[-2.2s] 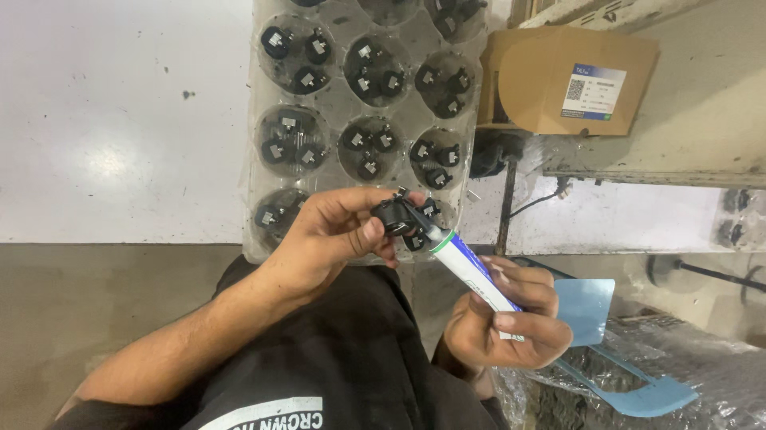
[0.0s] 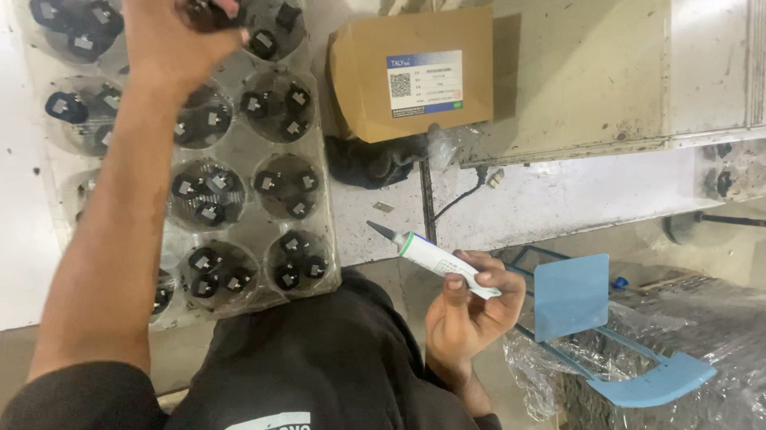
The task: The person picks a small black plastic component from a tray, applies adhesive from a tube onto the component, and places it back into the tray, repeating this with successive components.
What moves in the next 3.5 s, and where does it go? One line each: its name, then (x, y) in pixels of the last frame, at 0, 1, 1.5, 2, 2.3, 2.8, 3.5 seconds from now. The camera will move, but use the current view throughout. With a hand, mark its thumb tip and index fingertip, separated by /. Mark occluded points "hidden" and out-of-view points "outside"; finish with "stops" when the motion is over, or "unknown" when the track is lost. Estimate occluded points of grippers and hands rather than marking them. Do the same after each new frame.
white and blue adhesive tube: (437, 259) (246, 310) (223, 322) (193, 351) (186, 352) (171, 354) (173, 359)
small black plastic component: (206, 12) (90, 249) (48, 255) (30, 286) (23, 291) (56, 287) (83, 281)
left hand: (245, 55)/(218, 21) (115, 275)/(83, 218) (75, 283)/(43, 224) (55, 314)/(23, 250) (49, 319)/(11, 255) (76, 320)/(51, 253) (98, 318)/(92, 247)
right hand: (454, 273)/(480, 275) (255, 331)/(303, 335) (223, 340)/(272, 353) (193, 370)/(246, 389) (190, 362)/(231, 390) (177, 361)/(208, 395) (173, 372)/(213, 397)

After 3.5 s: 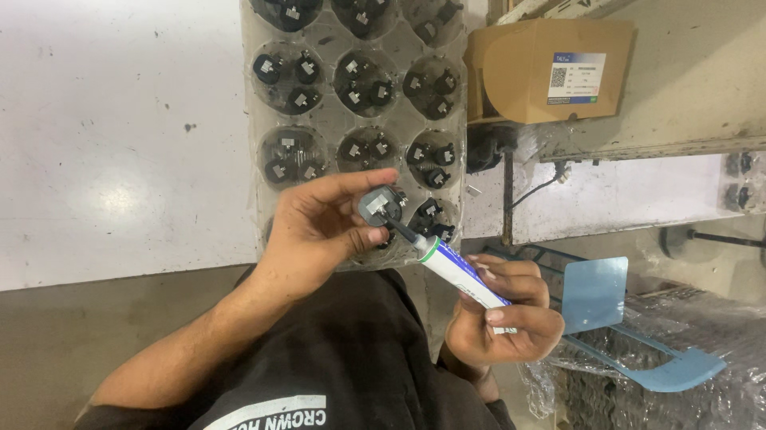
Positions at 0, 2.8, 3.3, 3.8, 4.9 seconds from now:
white and blue adhesive tube: (457, 271) (603, 259) (589, 255) (472, 261) (442, 281)
small black plastic component: (427, 29) hidden (406, 82) (371, 205) (365, 218)
right hand: (465, 280)/(501, 300) (623, 273)/(646, 295) (602, 266)/(616, 269) (482, 277)/(517, 289) (449, 287)/(486, 311)

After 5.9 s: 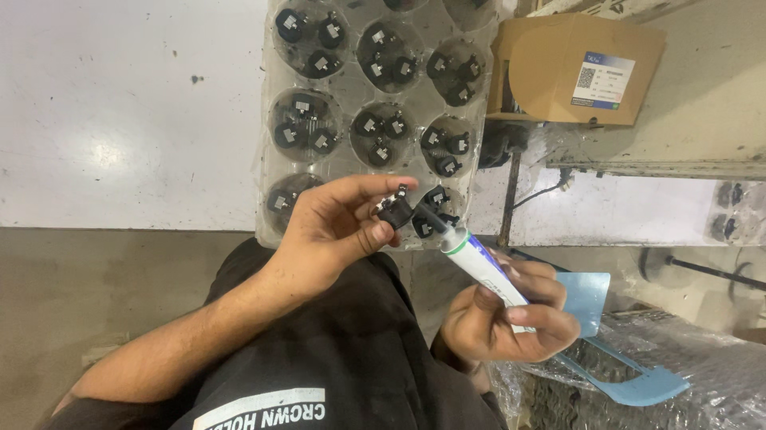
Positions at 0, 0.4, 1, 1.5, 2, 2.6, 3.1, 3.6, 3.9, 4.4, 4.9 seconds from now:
white and blue adhesive tube: (479, 263) (467, 257) (470, 255) (566, 258) (617, 240) (643, 221) (643, 224) (634, 227) (617, 215) (534, 195) (469, 222)
small black plastic component: (394, 209) (395, 209) (397, 208) (425, 56) (442, 34) (459, 12) stops
small black plastic component: hidden hidden hidden hidden hidden hidden hidden hidden (479, 99) (429, 125) (337, 147)
left hand: (389, 229)/(405, 184) (386, 228)/(405, 189) (383, 214)/(409, 190) (426, 68)/(415, 43) unknown
right hand: (488, 275)/(522, 301) (475, 271)/(507, 293) (477, 264)/(511, 290) (578, 271)/(604, 295) (626, 251)/(652, 270) (652, 230)/(676, 245) (650, 235)/(673, 248) (642, 236)/(665, 248) (630, 226)/(650, 238) (555, 209)/(573, 207) (481, 238)/(509, 239)

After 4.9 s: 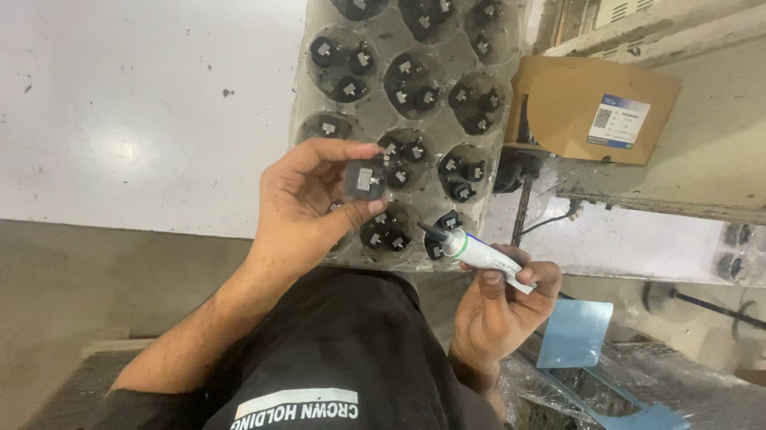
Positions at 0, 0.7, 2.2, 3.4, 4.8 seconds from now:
white and blue adhesive tube: (482, 256) (450, 288) (486, 267) (480, 251) (610, 275)
small black plastic component: (364, 179) (355, 225) (399, 214) (409, 208) (509, 41)
left hand: (379, 205)/(374, 153) (352, 245)/(365, 195) (400, 238)/(408, 187) (398, 218)/(413, 187) unknown
right hand: (493, 273)/(520, 275) (455, 295)/(490, 321) (487, 278)/(519, 309) (484, 261)/(515, 289) (615, 284)/(635, 303)

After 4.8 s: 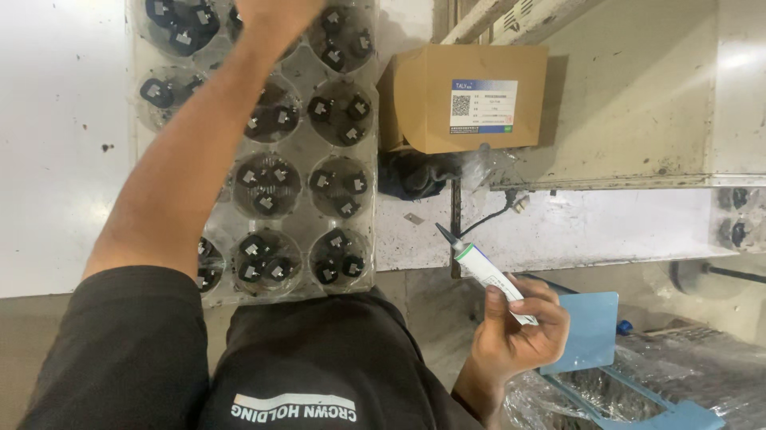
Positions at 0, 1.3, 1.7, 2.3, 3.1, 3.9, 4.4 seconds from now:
white and blue adhesive tube: (487, 275) (370, 277) (270, 268) (268, 332) (274, 338) (266, 342) (271, 333)
small black plastic component: hidden outside (166, 209) (137, 281) (150, 286) (183, 278) (191, 291)
right hand: (493, 284)/(517, 304) (377, 296)/(396, 302) (282, 283)/(310, 288) (276, 332)/(306, 367) (287, 334)/(299, 373) (275, 338)/(288, 377) (273, 343)/(304, 370)

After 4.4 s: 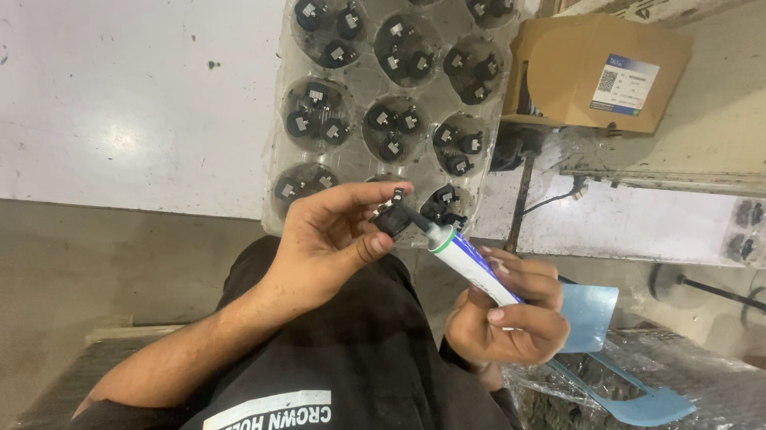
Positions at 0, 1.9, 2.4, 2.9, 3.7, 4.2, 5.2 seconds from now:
white and blue adhesive tube: (469, 264) (528, 229) (541, 217) (557, 212) (479, 211) (469, 225) (469, 220)
right hand: (478, 273)/(504, 301) (535, 239)/(556, 260) (545, 226)/(567, 247) (562, 224)/(579, 239) (484, 218)/(522, 243) (474, 227)/(502, 258) (477, 223)/(504, 257)

